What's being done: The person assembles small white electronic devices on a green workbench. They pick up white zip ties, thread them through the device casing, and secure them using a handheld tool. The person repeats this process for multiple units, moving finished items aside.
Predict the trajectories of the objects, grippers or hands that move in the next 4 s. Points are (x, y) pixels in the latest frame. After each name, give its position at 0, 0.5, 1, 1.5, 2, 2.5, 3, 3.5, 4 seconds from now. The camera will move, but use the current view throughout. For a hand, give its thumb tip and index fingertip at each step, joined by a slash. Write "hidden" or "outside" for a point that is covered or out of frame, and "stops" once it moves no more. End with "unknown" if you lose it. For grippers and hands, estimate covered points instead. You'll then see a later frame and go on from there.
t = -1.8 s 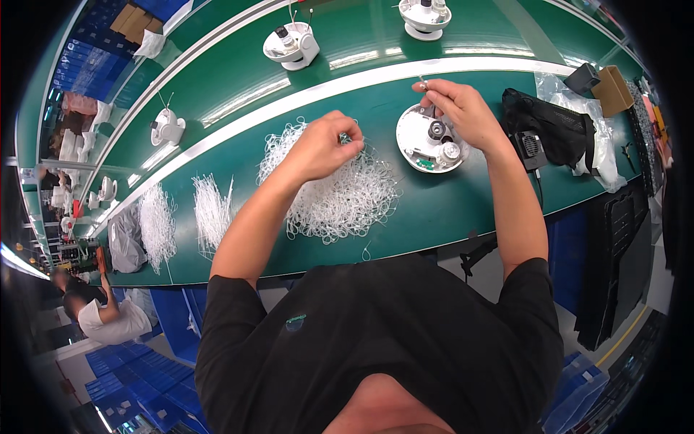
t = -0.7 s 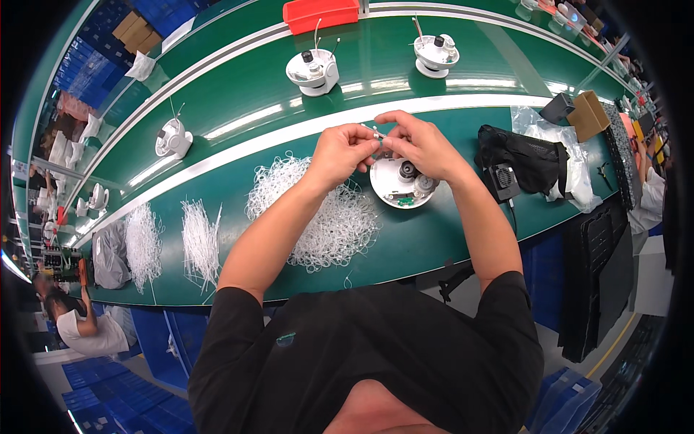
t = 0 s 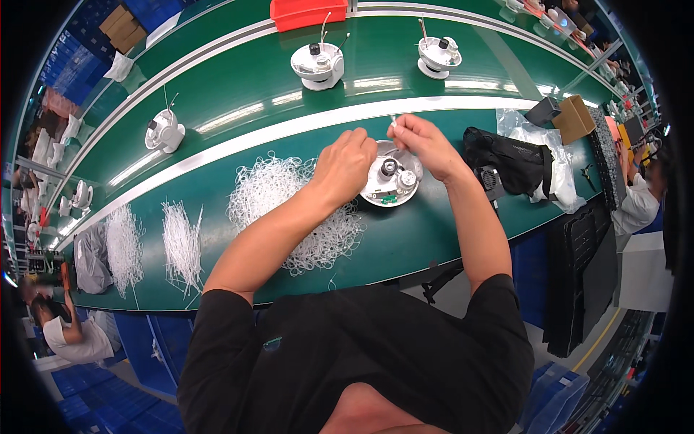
white dome camera casing: (389, 176) (390, 175) (397, 147) (431, 65) (446, 73) stops
white dome camera casing: (319, 65) (319, 65) (319, 65) (351, 50) (377, 91) (379, 146) (376, 152) (372, 147) (390, 140)
looped white zip tie: (332, 284) (332, 284) (332, 284) (332, 284) (332, 284) (332, 284) (334, 288) (339, 219) (345, 143)
left hand: (373, 157)/(366, 155) (370, 155)/(363, 151) (339, 72)/(337, 84) (356, 62)/(354, 69) (363, 106)/(367, 107) (368, 143)/(367, 146) (334, 280)/(340, 278) (334, 294)/(328, 289) (340, 150)/(338, 148)
right hand: (393, 130)/(391, 137) (390, 155)/(389, 150) (419, 132)/(417, 129) (453, 65)/(461, 66) (413, 84)/(412, 81) (404, 104)/(400, 107) (414, 107)/(409, 112) (410, 102)/(400, 99) (388, 109)/(382, 108)

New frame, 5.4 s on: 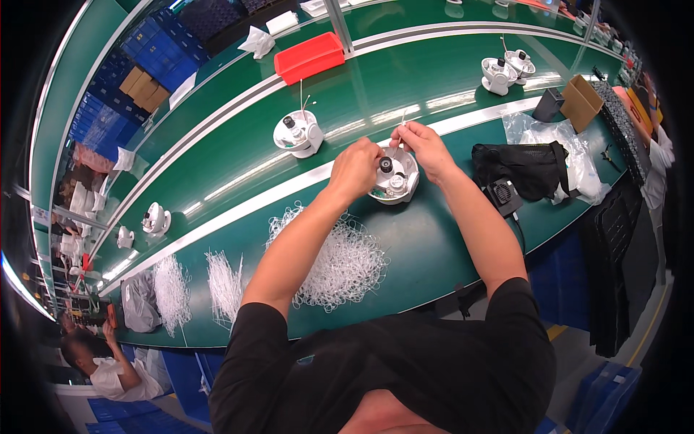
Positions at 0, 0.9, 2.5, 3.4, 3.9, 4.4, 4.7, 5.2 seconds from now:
white dome camera casing: (393, 174) (382, 152) (459, 93) stops
white dome camera casing: (297, 133) (297, 133) (384, 187) (389, 186) (391, 184) stops
looped white zip tie: hidden hidden hidden hidden (345, 216) (343, 181) (347, 158) (360, 156)
left hand: (380, 160)/(378, 157) (327, 132)/(320, 137) (347, 217)/(346, 212) (343, 205)/(342, 202) (339, 216)/(343, 209) (343, 181)/(347, 178) (341, 158)/(344, 156) (358, 152)/(358, 157)
right hand: (397, 130)/(391, 140) (415, 133)/(416, 131) (407, 147)/(398, 145) (404, 147)/(398, 144) (405, 148)/(398, 144) (403, 149)/(398, 146) (391, 153)/(388, 150) (401, 150)/(394, 151)

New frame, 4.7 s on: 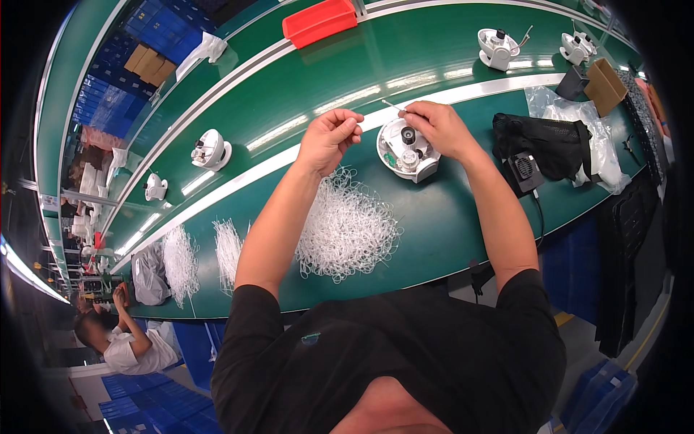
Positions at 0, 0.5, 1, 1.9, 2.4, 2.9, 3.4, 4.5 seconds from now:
looped white zip tie: (361, 120) (375, 120) (396, 132) (393, 99) (405, 110) (404, 114) (398, 119) hidden
left hand: (355, 120)/(358, 119) (373, 115)/(373, 120) (392, 134)/(388, 132) (388, 99)/(390, 93) (402, 111)/(406, 109) (400, 121)/(399, 119) (394, 130)/(390, 127) (386, 119)/(381, 120)
right hand: (408, 117)/(405, 114) (419, 114)/(411, 115) (422, 114)/(414, 115) (414, 115)/(409, 116) (412, 117)/(406, 114) (413, 113)/(407, 110) (407, 135)/(411, 126) (424, 123)/(424, 119)

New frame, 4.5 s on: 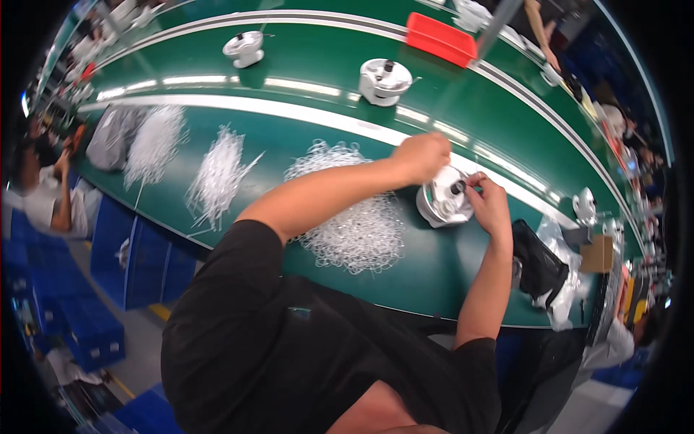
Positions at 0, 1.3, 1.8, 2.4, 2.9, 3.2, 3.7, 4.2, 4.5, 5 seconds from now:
white dome camera casing: (447, 197) (575, 184) stops
white dome camera casing: (384, 81) (451, 150) (465, 182) (463, 182) (454, 180) (450, 179) (446, 179) (442, 174) (437, 178) (434, 178)
looped white zip tie: hidden hidden hidden (388, 181) (445, 152) (464, 138) (463, 149) (457, 154) (456, 158) hidden
left hand: (448, 160)/(442, 156) (427, 146)/(432, 130) (413, 165)/(407, 158) (386, 178)/(383, 171) (440, 143)/(434, 138) (459, 130)/(460, 131) (460, 147)/(460, 145) (450, 157)/(452, 153) (444, 159)/(449, 158) (444, 152)/(440, 146)
right hand: (470, 185)/(471, 182) (473, 143)/(469, 146) (486, 163)/(478, 171) (484, 173)/(479, 165) (472, 169)/(465, 159) (468, 163)/(461, 158) (468, 161)/(461, 159) (479, 155)/(474, 151) (463, 166)/(463, 166) (461, 180)/(462, 178)

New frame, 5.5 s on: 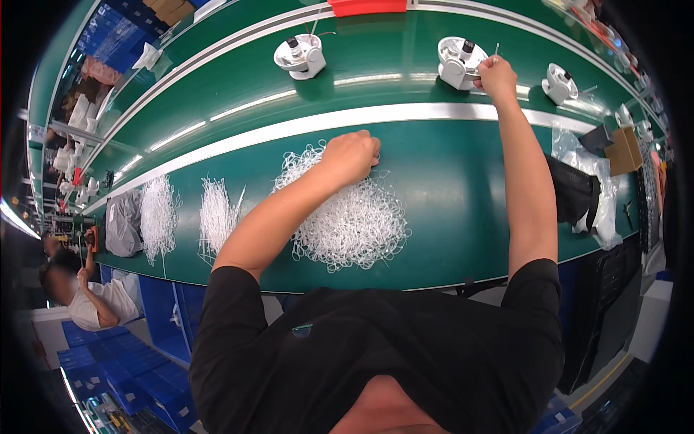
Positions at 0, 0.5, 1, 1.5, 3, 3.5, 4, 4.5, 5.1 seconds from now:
white dome camera casing: (462, 62) (567, 94) stops
white dome camera casing: (299, 55) (299, 55) (329, 45) (464, 131) (506, 160) (492, 156) (479, 156) (477, 154) (474, 78)
looped white zip tie: (376, 161) (372, 132) hidden hidden (423, 109) (426, 120) (421, 118) hidden hidden
left hand: (374, 163)/(369, 158) (363, 134)/(364, 132) (309, 53)/(311, 64) (398, 120)/(399, 128) (420, 109)/(423, 109) (419, 123)/(415, 121) (417, 126)/(410, 123) (410, 123)/(403, 119) (327, 149)/(322, 147)
right hand: (482, 67)/(481, 70) (502, 66)/(523, 67) (440, 112)/(443, 104) (453, 103)/(452, 96) (432, 120)/(427, 114) (440, 109)/(436, 107) (427, 132)/(429, 126) (438, 132)/(436, 124) (435, 72)/(437, 72)

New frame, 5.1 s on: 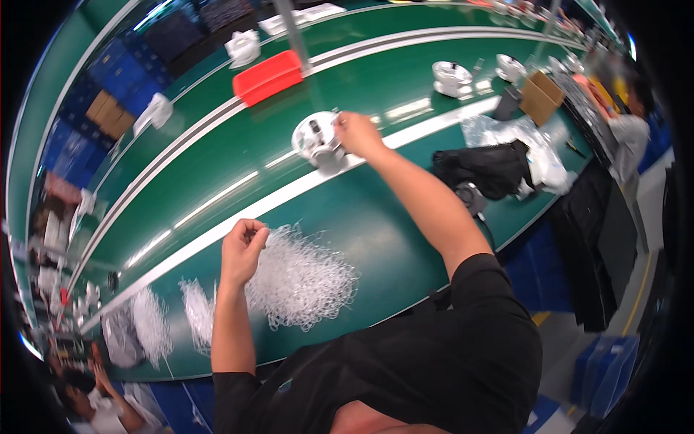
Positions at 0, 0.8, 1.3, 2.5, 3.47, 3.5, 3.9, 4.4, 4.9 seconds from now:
white dome camera casing: (321, 140) (217, 213) stops
white zip tie: hidden (215, 294) (221, 279) (242, 269) (250, 274) (250, 274) (251, 273) (255, 271) (272, 253)
left hand: (266, 230)/(263, 229) (203, 299)/(203, 301) (223, 284)/(219, 286) (232, 271)/(231, 267) (242, 274)/(243, 271) (242, 274)/(243, 271) (242, 275)/(243, 270) (255, 276)/(254, 271) (220, 281)/(217, 282)
right hand: (337, 128)/(339, 126) (372, 171)/(373, 162) (370, 175)/(369, 168) (249, 278)/(245, 268) (249, 275)/(245, 272) (249, 275)/(246, 273) (250, 275)/(246, 272) (251, 272)/(250, 267) (269, 258)/(270, 252)

